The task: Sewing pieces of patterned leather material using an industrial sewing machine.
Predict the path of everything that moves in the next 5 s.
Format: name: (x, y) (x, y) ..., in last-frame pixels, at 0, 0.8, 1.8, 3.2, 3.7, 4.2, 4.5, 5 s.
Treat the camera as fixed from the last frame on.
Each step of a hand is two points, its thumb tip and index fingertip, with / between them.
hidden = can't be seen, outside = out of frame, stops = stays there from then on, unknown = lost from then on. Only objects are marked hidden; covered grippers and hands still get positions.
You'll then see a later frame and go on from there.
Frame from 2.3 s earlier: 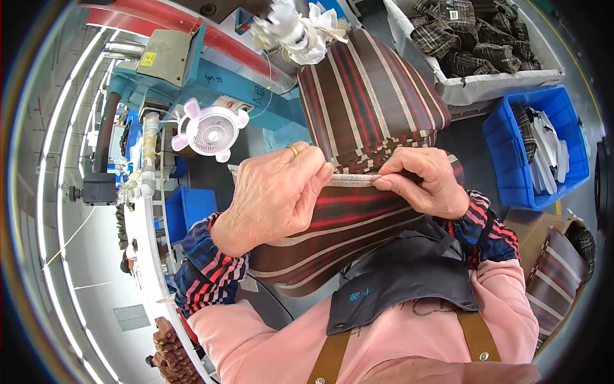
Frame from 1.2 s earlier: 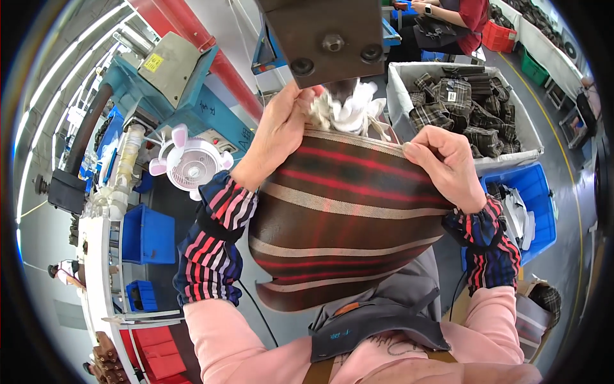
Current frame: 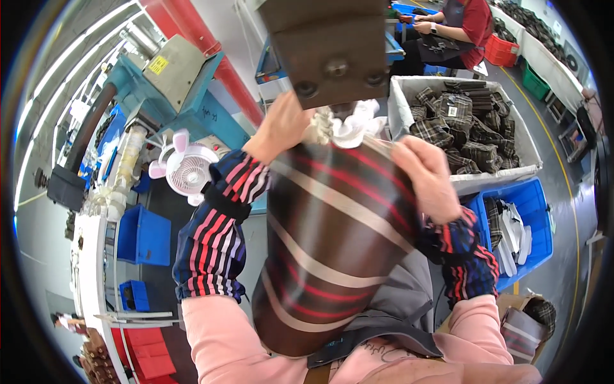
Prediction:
brown leather panel with red and cream stripes: (336, 230) (342, 231) (361, 286) (366, 309) (371, 314) (376, 311) (368, 305) (368, 304)
left hand: (305, 120)/(311, 109) (301, 115)/(308, 103) (316, 210)/(315, 205) (347, 283)/(348, 277) (339, 280)/(336, 280) (342, 282)/(336, 282) (344, 283)/(336, 281) (341, 280)/(329, 279)
right hand: (394, 147)/(394, 165) (372, 143)/(371, 158) (356, 236)/(365, 235) (383, 282)/(383, 274) (361, 287)/(369, 278) (374, 289)/(378, 281) (379, 285)/(383, 279) (391, 286)/(398, 282)

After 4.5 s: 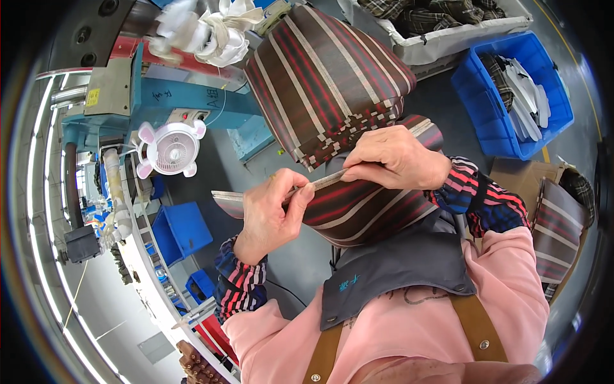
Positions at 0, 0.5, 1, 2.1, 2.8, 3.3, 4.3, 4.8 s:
brown leather panel with red and cream stripes: (347, 206) (349, 205) (340, 191) (264, 93) (282, 80) (283, 94) (263, 104) (291, 84)
left hand: (311, 188)/(301, 189) (306, 185)/(295, 188) (298, 159)/(281, 165) (170, 38)/(175, 31) (188, 38)/(191, 26) (178, 52)/(181, 47) (172, 53)/(175, 54) (189, 26)/(184, 25)
right hand: (351, 177)/(352, 168) (371, 174)/(378, 166) (371, 142)/(387, 142) (243, 22)/(254, 45) (285, 20)/(290, 35) outside outside outside/(351, 1)

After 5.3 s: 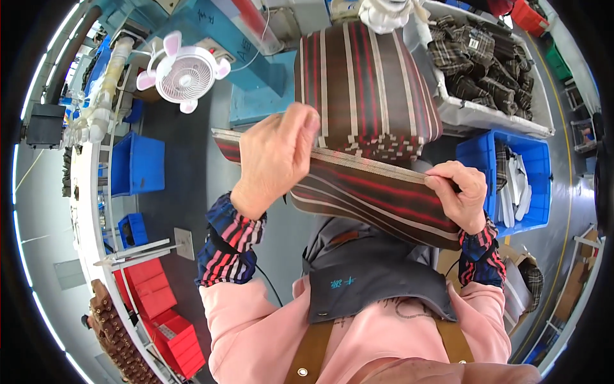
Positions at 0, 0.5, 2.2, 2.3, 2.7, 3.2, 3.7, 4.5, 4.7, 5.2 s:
brown leather panel with red and cream stripes: (360, 192) (376, 221) (392, 223) (392, 224) (378, 191) (379, 189) (388, 187) (404, 193) (403, 195) (412, 196)
left hand: (313, 117)/(311, 117) (360, 198)/(361, 193) (382, 206)/(393, 204) (382, 207)/(392, 205) (390, 214)/(394, 215) (403, 227)/(412, 227) (408, 229)/(420, 226) (413, 237)/(422, 234) (414, 239)/(422, 237) (428, 247)/(436, 246)
right hand: (428, 177)/(430, 172) (421, 206)/(422, 203) (418, 217)/(422, 209) (417, 219)/(422, 211) (421, 228)/(428, 219) (430, 237)/(438, 232) (439, 241)/(450, 234) (449, 256)/(460, 244) (449, 256)/(462, 251) (448, 261)/(461, 250)

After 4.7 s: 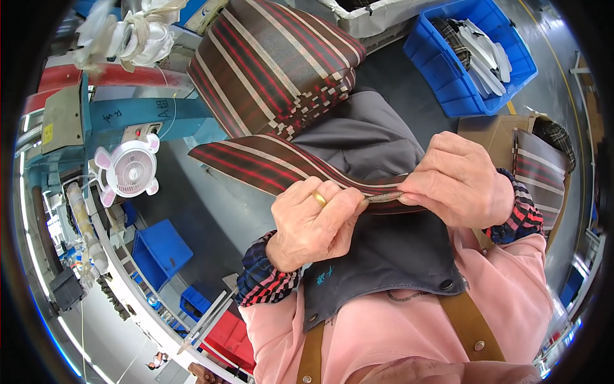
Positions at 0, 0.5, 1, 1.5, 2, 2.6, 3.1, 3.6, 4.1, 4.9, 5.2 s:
brown leather panel with red and cream stripes: (302, 168) (308, 165) (317, 165) (324, 165) (326, 164) (322, 160) (322, 160) (322, 161) (299, 125) (223, 68) (219, 64)
left hand: (356, 200)/(355, 197) (376, 200)/(378, 199) (366, 190)/(362, 198) (361, 192)/(355, 201) (362, 188)/(354, 202) (348, 179)/(341, 190) (347, 176)/(342, 188) (349, 172)/(343, 184) (258, 79)/(254, 82) (141, 48)/(153, 56) (139, 56)/(153, 62)
right hand: (406, 199)/(417, 187) (405, 208)/(413, 188) (417, 196)/(417, 169) (418, 196)/(417, 175) (416, 183)/(423, 176) (400, 169)/(404, 162) (403, 168)/(409, 163) (414, 148)/(418, 153) outside outside outside

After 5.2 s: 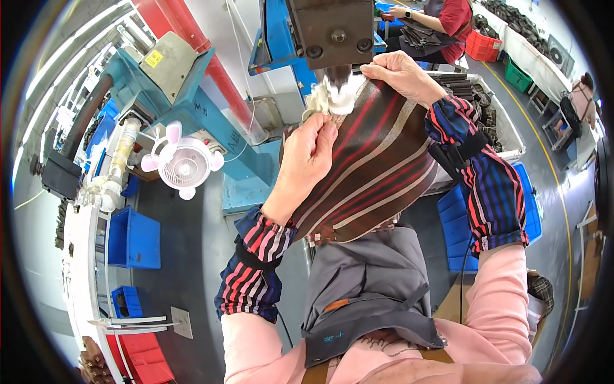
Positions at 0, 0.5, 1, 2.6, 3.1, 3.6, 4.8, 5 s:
brown leather panel with red and cream stripes: (365, 168) (367, 164) (359, 170) (365, 163) (362, 181) (363, 189) (373, 235) (372, 240)
left hand: (334, 122)/(333, 132) (335, 121)/(331, 130) (314, 161)/(315, 170) (329, 141)/(328, 153) (330, 157)/(333, 174) (324, 173)/(332, 188) (340, 241)/(337, 252) (341, 246)/(337, 256)
right hand: (362, 69)/(374, 83) (365, 66)/(379, 79) (349, 87)/(353, 96) (360, 72)/(368, 81) (351, 84)/(354, 94) (352, 83)/(345, 73) (388, 195)/(382, 184) (389, 207)/(388, 204)

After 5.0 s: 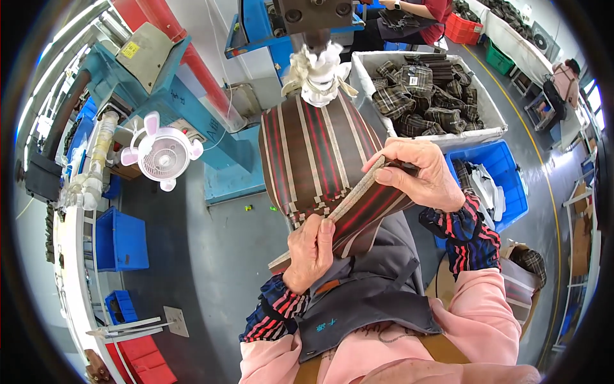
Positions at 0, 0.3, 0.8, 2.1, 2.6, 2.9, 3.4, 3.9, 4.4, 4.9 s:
brown leather panel with red and cream stripes: (360, 213) (365, 199) (351, 130) (332, 186) (347, 234) (507, 206) (514, 284) (508, 286) stops
left hand: (329, 219)/(325, 231) (331, 195)/(330, 208) (329, 103)/(327, 116) (300, 193)/(303, 204) (352, 246)/(350, 242) (329, 198)/(320, 181) (321, 226)/(320, 217) (328, 241)/(330, 226) (332, 240)/(331, 226) (326, 241)/(325, 228)
right hand: (377, 173)/(374, 171) (379, 133)/(387, 140) (364, 37)/(376, 52) (365, 89)/(357, 96) (401, 249)/(405, 244) (544, 247)/(543, 245) (487, 331)/(479, 337) (471, 334)/(473, 338) (507, 237)/(510, 232) (367, 232)/(368, 212)

